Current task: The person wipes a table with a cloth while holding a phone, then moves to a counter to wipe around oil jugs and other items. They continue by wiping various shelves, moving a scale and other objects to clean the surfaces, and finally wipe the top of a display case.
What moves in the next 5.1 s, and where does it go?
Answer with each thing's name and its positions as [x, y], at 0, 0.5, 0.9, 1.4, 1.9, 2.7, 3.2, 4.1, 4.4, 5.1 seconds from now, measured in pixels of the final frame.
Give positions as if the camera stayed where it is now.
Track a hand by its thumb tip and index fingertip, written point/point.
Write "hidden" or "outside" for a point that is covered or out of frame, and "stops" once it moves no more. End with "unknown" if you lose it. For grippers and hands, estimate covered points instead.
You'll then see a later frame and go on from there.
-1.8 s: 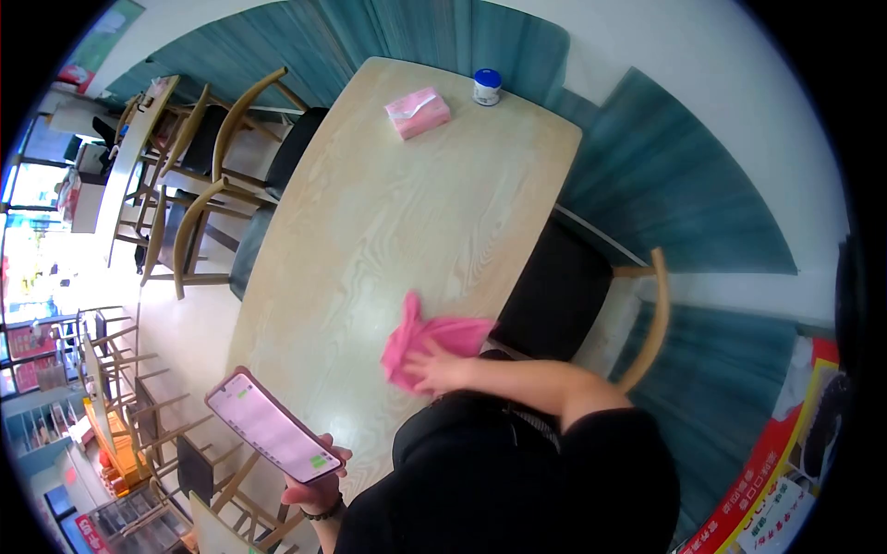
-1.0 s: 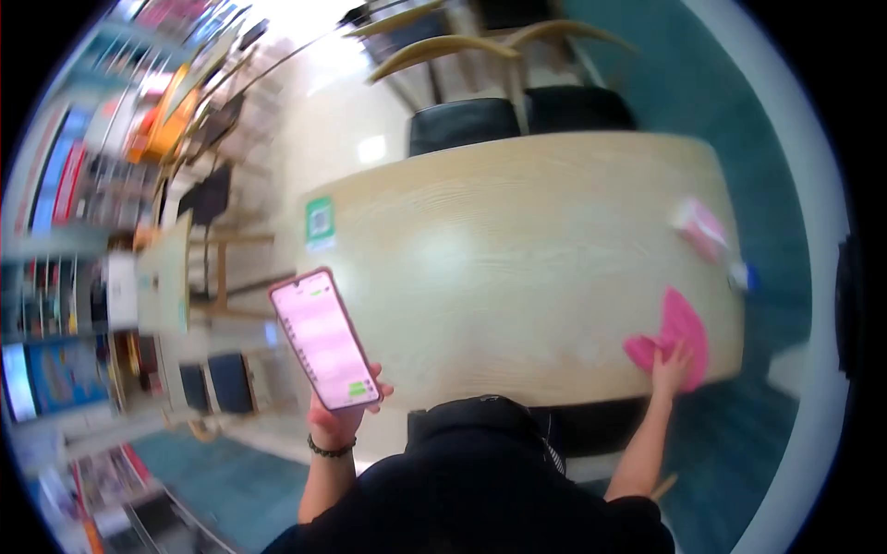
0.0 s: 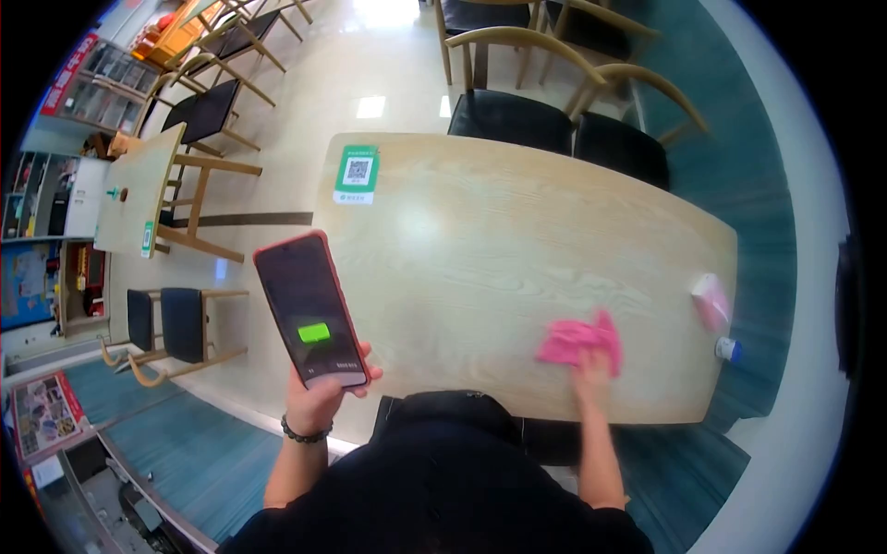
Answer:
pink cleaning cloth: [582, 342] [549, 177] [430, 154] [587, 290] [639, 360] [481, 356] [485, 350] [412, 283] [404, 208] [400, 181]
smartphone in red case: [310, 312] [311, 338] [280, 349] [273, 335] [304, 390] [290, 511] [173, 440] [103, 363] [97, 246] [203, 33]
left hand: [337, 381]/[342, 335] [331, 399]/[341, 364] [306, 402]/[310, 368] [294, 397]/[309, 364] [331, 461]/[339, 415] outside/[335, 515] [205, 486]/[211, 455] [122, 391]/[124, 371] [105, 278]/[114, 259] [182, 60]/[204, 41]
right hand: [575, 368]/[583, 350] [493, 174]/[507, 160] [402, 185]/[400, 164] [565, 328]/[580, 304] [610, 329]/[622, 337] [566, 355]/[562, 335] [459, 350]/[479, 327] [392, 261]/[429, 243] [373, 194]/[402, 164] [382, 151]/[392, 160]

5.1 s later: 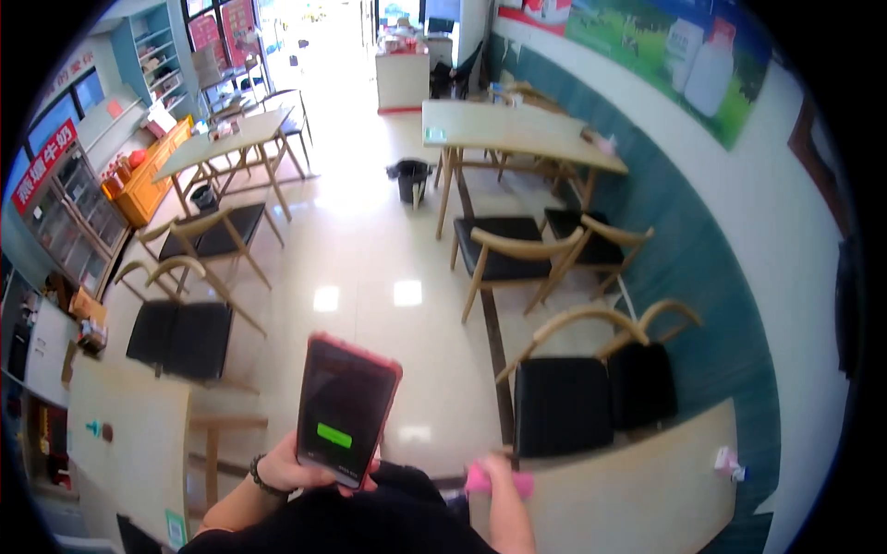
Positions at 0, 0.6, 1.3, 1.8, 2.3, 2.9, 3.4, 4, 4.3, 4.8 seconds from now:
pink cleaning cloth: [499, 483] [463, 281] [459, 120] [493, 145] [563, 149] [437, 120] [573, 161] [426, 128] [440, 111] [551, 130]
smartphone in red case: [345, 410] [350, 149] [385, 80] [427, 64] [444, 69] [444, 69] [438, 68] [449, 60] [451, 57] [457, 58]
left hand: [336, 479]/[361, 436] [341, 167]/[361, 159] [394, 88]/[396, 94] [428, 68]/[434, 74] [456, 73]/[457, 79] [458, 72]/[458, 78] [455, 72]/[453, 78] [465, 67]/[461, 72] [468, 63]/[462, 69] [468, 67]/[469, 69]
right hand: [479, 460]/[484, 463] [475, 270]/[470, 279] [448, 122]/[456, 121] [482, 150]/[486, 145] [550, 142]/[562, 148] [435, 119]/[433, 120] [567, 161]/[580, 165] [425, 130]/[421, 126] [438, 116]/[437, 109] [541, 133]/[554, 133]

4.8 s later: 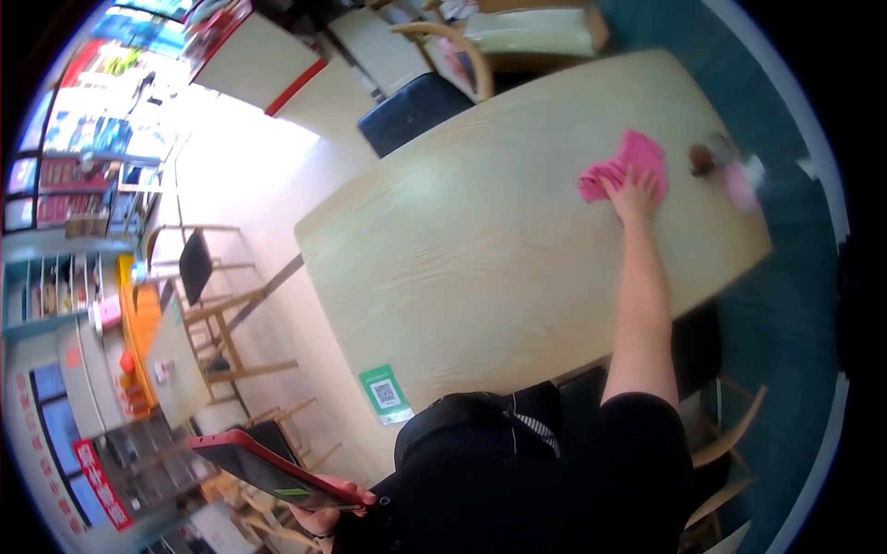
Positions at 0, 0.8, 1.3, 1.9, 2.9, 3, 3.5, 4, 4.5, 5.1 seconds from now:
pink cleaning cloth: [628, 169] [522, 323] [452, 340] [452, 340] [452, 340] [452, 340] [452, 340] [452, 340] [456, 307] [712, 216]
smartphone in red case: [274, 471] [325, 501] [477, 400] [549, 386] [447, 494] [440, 496] [420, 485] [427, 507] [456, 483] [666, 369]
pink tissue pack: [741, 186] [741, 186] [741, 186] [736, 180] [733, 146] stops
left hand: [338, 503]/[340, 481] [359, 537]/[379, 517] [518, 466]/[522, 421] [598, 455]/[592, 412] [480, 532]/[517, 505] [477, 533]/[514, 508] [456, 513]/[497, 501] [458, 538]/[494, 529] [501, 531]/[512, 490] [680, 434]/[678, 394]
right hand: [601, 178]/[632, 159] [501, 361]/[495, 336] [527, 298]/[516, 278] [744, 199]/[738, 204] [634, 311]/[617, 315] [636, 311]/[620, 317] [640, 308]/[624, 315] [597, 293]/[613, 271] [472, 342]/[452, 322] [709, 238]/[713, 214]

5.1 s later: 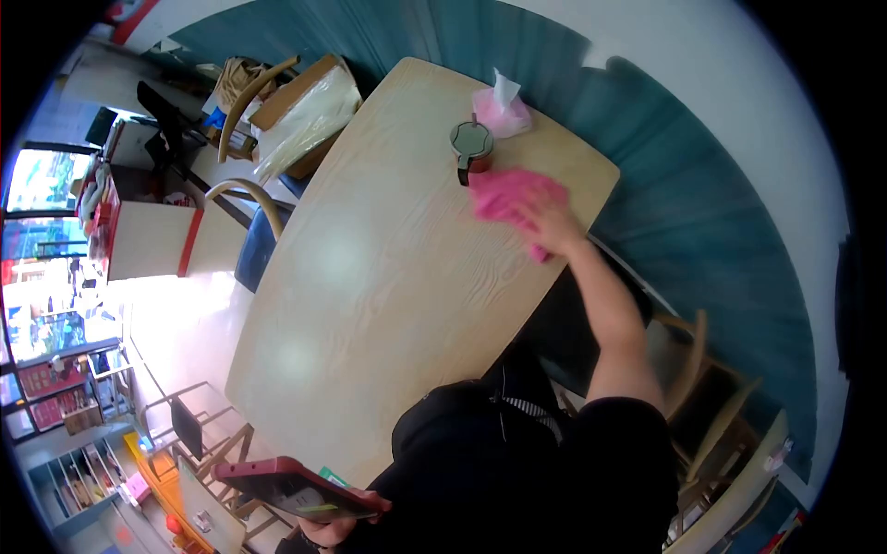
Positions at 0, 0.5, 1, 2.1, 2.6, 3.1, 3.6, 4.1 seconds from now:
pink cleaning cloth: [517, 202] [588, 183] [438, 347] [380, 427] [259, 485] [217, 522] [207, 491] [220, 510]
smartphone in red case: [294, 489] [305, 525] outside outside outside outside outside outside
left hand: [346, 519]/[356, 489] [345, 549]/[354, 521] outside outside outside outside outside outside
right hand: [522, 228]/[515, 202] [563, 200]/[584, 183] [441, 392]/[427, 366] [353, 438]/[363, 424] [246, 486]/[251, 484] [228, 527]/[225, 525] [215, 500]/[209, 494] [232, 523]/[225, 519]

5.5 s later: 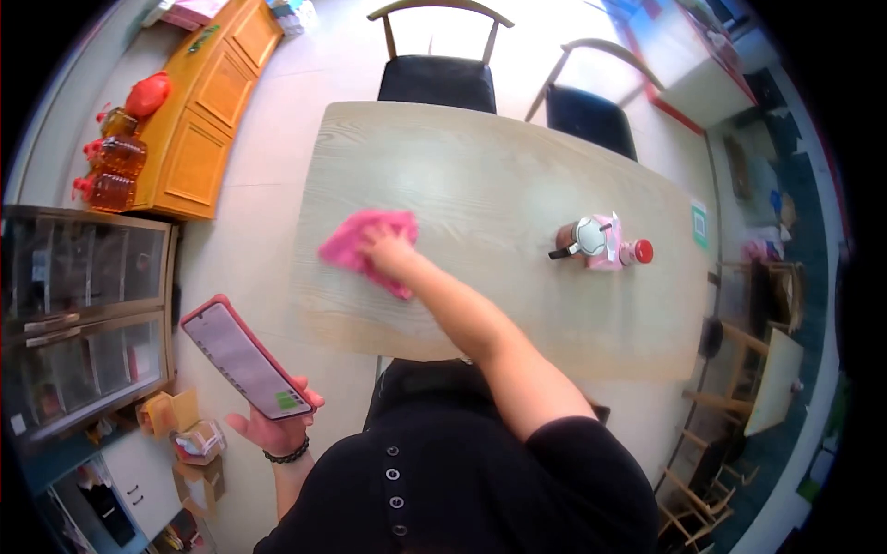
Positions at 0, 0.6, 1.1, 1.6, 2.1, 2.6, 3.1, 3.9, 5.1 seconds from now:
pink cleaning cloth: [370, 245] [414, 223] [391, 153] [592, 194] [500, 280] [571, 331] [317, 249] [343, 208] [172, 115]
smartphone in red case: [247, 357] [243, 346] [269, 346] [294, 331] [338, 305] [264, 364] [158, 399] [97, 340] [71, 192]
left hand: [223, 425]/[274, 365] [215, 411]/[265, 353] [232, 415]/[307, 366] [242, 396]/[322, 347] [269, 376]/[366, 329] [229, 434]/[289, 371] [151, 444]/[174, 397] [92, 373]/[104, 338] [76, 183]/[77, 185]
right hand: [375, 258]/[360, 248] [399, 264]/[394, 245] [387, 168]/[384, 155] [549, 192]/[575, 186] [504, 313]/[500, 294] [551, 357]/[549, 335] [317, 283]/[309, 253] [320, 207]/[332, 196] [173, 128]/[171, 122]

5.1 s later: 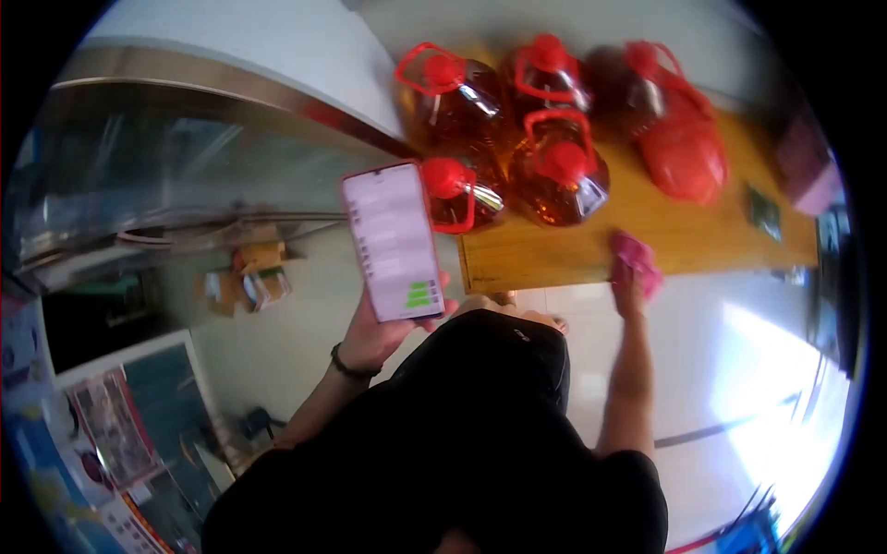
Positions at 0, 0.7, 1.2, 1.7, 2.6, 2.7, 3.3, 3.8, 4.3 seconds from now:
pink cleaning cloth: [636, 263] [690, 155] [726, 198] [754, 243] [773, 120] [773, 116] [784, 131] [778, 125] [821, 196]
smartphone in red case: [394, 242] [581, 274] [638, 264] [684, 223] [805, 184] [812, 187] hidden hidden hidden
left hand: [419, 321]/[423, 265] [646, 347]/[583, 307] [687, 335]/[635, 300] [713, 310]/[669, 252] [829, 231]/[802, 217] unknown
right hand: [610, 279]/[624, 257] [602, 175]/[592, 166] [662, 233]/[665, 210] [671, 257]/[673, 237] [710, 128]/[701, 119] [704, 118]/[696, 113] [753, 142]/[756, 137] [713, 178]/[705, 165] [778, 203]/[775, 196]

